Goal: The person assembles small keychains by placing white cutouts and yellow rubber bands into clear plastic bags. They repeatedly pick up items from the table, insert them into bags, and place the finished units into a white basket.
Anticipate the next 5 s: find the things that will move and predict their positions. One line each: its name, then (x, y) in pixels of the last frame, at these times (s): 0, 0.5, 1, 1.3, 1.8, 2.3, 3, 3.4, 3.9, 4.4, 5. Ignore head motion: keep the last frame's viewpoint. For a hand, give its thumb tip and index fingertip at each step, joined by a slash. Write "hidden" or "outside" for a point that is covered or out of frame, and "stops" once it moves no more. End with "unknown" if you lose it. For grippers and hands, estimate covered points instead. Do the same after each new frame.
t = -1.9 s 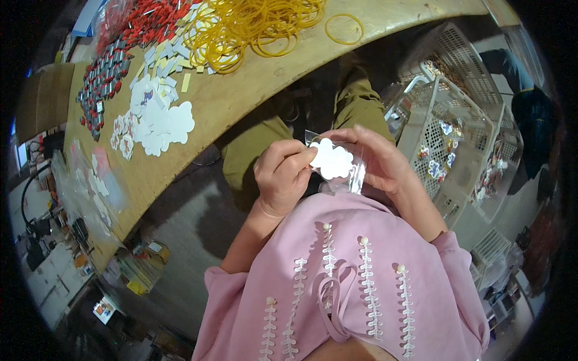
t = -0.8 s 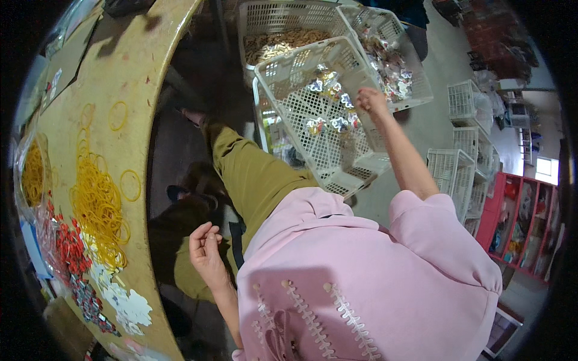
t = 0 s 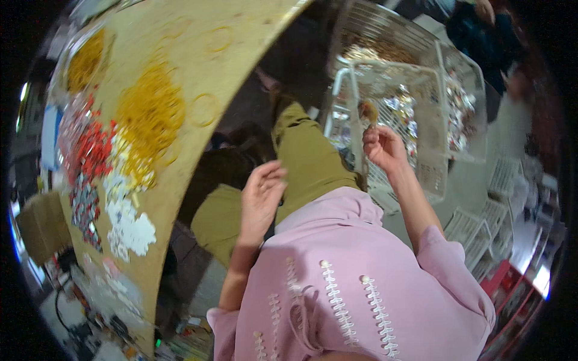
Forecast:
clear zip bag with cutouts and small parts: (368, 115) (258, 177) (266, 182) (265, 185) (263, 191) (261, 196) (264, 206) (261, 196) (268, 187) (258, 187) (256, 188)
small bunch of yellow rubber bands: (368, 111) (266, 173) (271, 181) hidden hidden hidden (265, 208) (260, 200) (260, 195) (255, 196) (247, 200)
left hand: (283, 184)/(277, 163) (266, 184)/(256, 171) (262, 187)/(249, 166) (283, 197)/(277, 191) (265, 191)/(263, 192) (250, 205)/(251, 199) (244, 221)/(248, 217) (243, 211)/(247, 204) (256, 206)/(254, 201) (244, 205)/(244, 201) (236, 207)/(234, 208)
right hand: (378, 126)/(375, 129) (289, 161)/(284, 172) (284, 186)/(288, 192) (276, 185)/(285, 189) (273, 183)/(283, 188) (267, 191)/(273, 197) (268, 183)/(260, 191) (268, 182)/(261, 182) (264, 192)/(266, 182) (263, 181)/(260, 177) (263, 177)/(258, 177)

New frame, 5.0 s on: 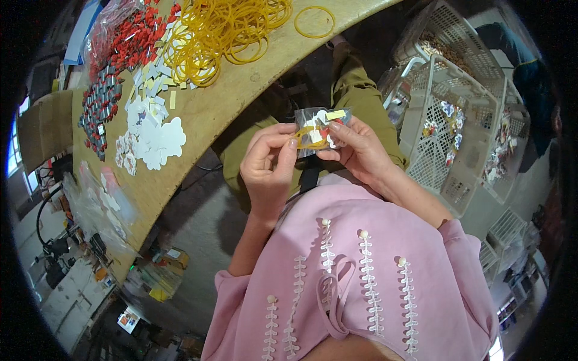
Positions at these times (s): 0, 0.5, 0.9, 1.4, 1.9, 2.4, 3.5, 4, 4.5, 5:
clear zip bag with cutouts and small parts: (322, 130) (324, 128) (319, 128) (319, 125) (323, 121) (322, 121) (321, 121) (333, 115) (328, 106) (316, 110)
small bunch of yellow rubber bands: (311, 139) (311, 141) (303, 138) (294, 133) (303, 135) (292, 132) (283, 145) (186, 51) hidden hidden
left hand: (295, 143)/(293, 143) (295, 145)/(293, 141) (291, 144)/(285, 142) (281, 140)/(276, 131) (292, 140)/(290, 137) (282, 135)/(276, 130) (286, 136)/(280, 116) (200, 53)/(191, 33) (297, 137)/(279, 96) (290, 125)/(286, 111)
right hand: (333, 122)/(324, 121) (326, 126)/(319, 121) (324, 128)/(311, 122) (327, 123)/(306, 121) (321, 126)/(307, 124) (323, 121)/(309, 121) (320, 127)/(303, 121) (334, 117)/(314, 112) (331, 108)/(312, 102) (318, 116)/(300, 105)

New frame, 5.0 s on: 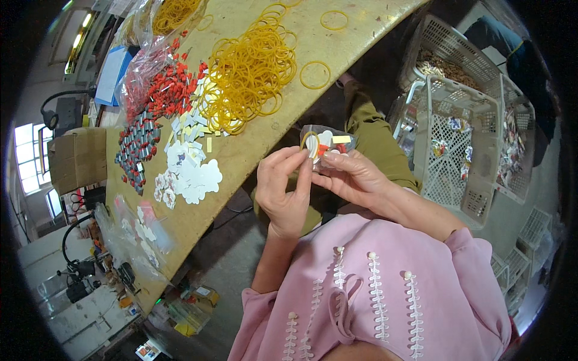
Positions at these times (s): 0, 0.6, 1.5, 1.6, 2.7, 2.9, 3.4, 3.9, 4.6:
clear zip bag with cutouts and small parts: (326, 147) (312, 153) (316, 157) (314, 156) (329, 174) (329, 175) (332, 176) (322, 167) (324, 175)
left hand: (307, 162)/(302, 151) (286, 160)/(279, 156) (289, 168)/(284, 164) (287, 167)/(282, 163) (311, 178)/(309, 177) (314, 179)/(311, 179) (317, 183)/(314, 172) (303, 176)/(289, 157) (299, 175)/(297, 166)
right hand: (329, 151)/(314, 144) (332, 151)/(314, 143) (332, 162)/(317, 144) (332, 163)/(317, 145) (331, 153)/(323, 156) (330, 154)/(321, 156) (327, 153)/(321, 158) (335, 143)/(329, 149) (318, 153)/(314, 159)

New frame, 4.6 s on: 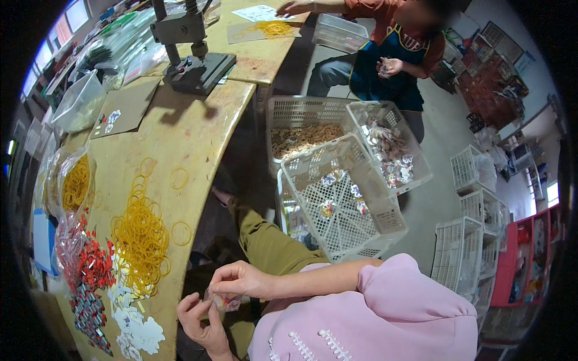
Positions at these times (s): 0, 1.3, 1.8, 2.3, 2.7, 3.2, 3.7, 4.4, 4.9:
clear zip bag with cutouts and small parts: (227, 300) (223, 298) (226, 303) (226, 304) (229, 289) (233, 292) (226, 294) (226, 297) (241, 285)
left hand: (211, 307)/(204, 303) (217, 303)/(208, 298) (217, 308)/(213, 308) (212, 308)/(209, 307) (217, 296)/(213, 291) (226, 299)/(222, 297) (220, 296)/(213, 288) (218, 293)/(217, 294) (232, 299)/(230, 300)
right hand: (213, 287)/(213, 292) (221, 281)/(219, 285) (216, 297)/(216, 298) (216, 298)/(216, 298) (224, 276)/(223, 278) (223, 278)/(224, 279) (222, 282)/(221, 283) (223, 289)/(222, 286) (230, 271)/(230, 276)

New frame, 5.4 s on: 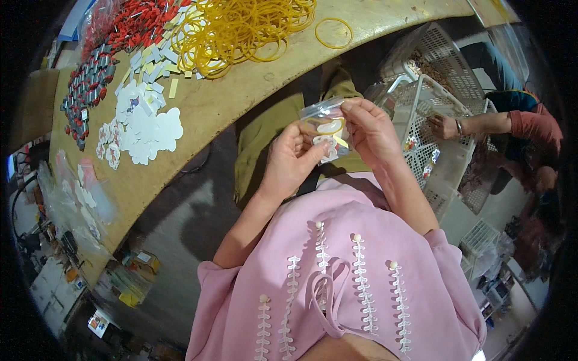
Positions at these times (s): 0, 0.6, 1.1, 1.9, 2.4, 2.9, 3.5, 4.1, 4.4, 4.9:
clear zip bag with cutouts and small parts: (326, 131) (323, 112) (329, 117) (431, 164) hidden hidden hidden hidden hidden hidden
clear zip bag with printed cutouts and small parts: hidden hidden hidden hidden (399, 148) (388, 147) (313, 118) (321, 137) stops
small bunch of yellow rubber bands: hidden hidden hidden hidden hidden (384, 153) (321, 119) (328, 142) stops
left hand: (325, 143)/(321, 131) (323, 129)/(322, 117) (325, 135)/(322, 127) (331, 141)/(333, 137) (324, 161)/(325, 155) (365, 146)/(358, 125) (302, 119)/(308, 115) (316, 137)/(315, 121) (311, 135)/(315, 123) (303, 134)/(313, 130)
right hand: (346, 102)/(340, 104) (342, 131)/(339, 126) (342, 136)/(334, 124) (438, 157)/(436, 156) (398, 144)/(406, 148) (395, 145)/(397, 131) (339, 131)/(334, 133) (345, 148)/(342, 154) (346, 150)/(343, 157) (342, 153)/(342, 159)

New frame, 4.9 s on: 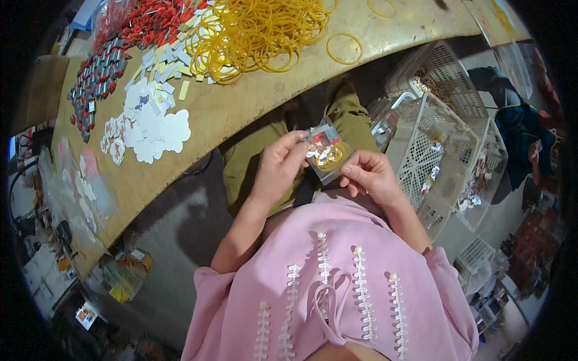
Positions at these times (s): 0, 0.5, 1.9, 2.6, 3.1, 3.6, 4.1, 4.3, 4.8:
clear zip bag with printed cutouts and small parts: (325, 152) (330, 155) (329, 149) (331, 164) (328, 162) (328, 154) (333, 149) (340, 143) (351, 125)
small bunch of yellow rubber bands: (330, 157) (332, 159) (333, 152) (329, 165) (324, 161) (320, 157) (312, 139) (303, 118) hidden
left hand: (308, 145)/(318, 142) (318, 152)/(319, 137) (314, 165)/(325, 158) (308, 168)/(303, 159) (313, 170)/(312, 159) (303, 152)/(305, 146) (294, 132)/(292, 126) (280, 111)/(279, 108) (294, 111)/(285, 81)
right hand: (345, 166)/(344, 172) (343, 167)/(343, 172) (362, 146)/(336, 151) (337, 159)/(331, 156) (330, 160)/(330, 159) (336, 153)/(328, 145) (337, 145)/(331, 140) (345, 141)/(340, 135) (366, 124)/(353, 118)

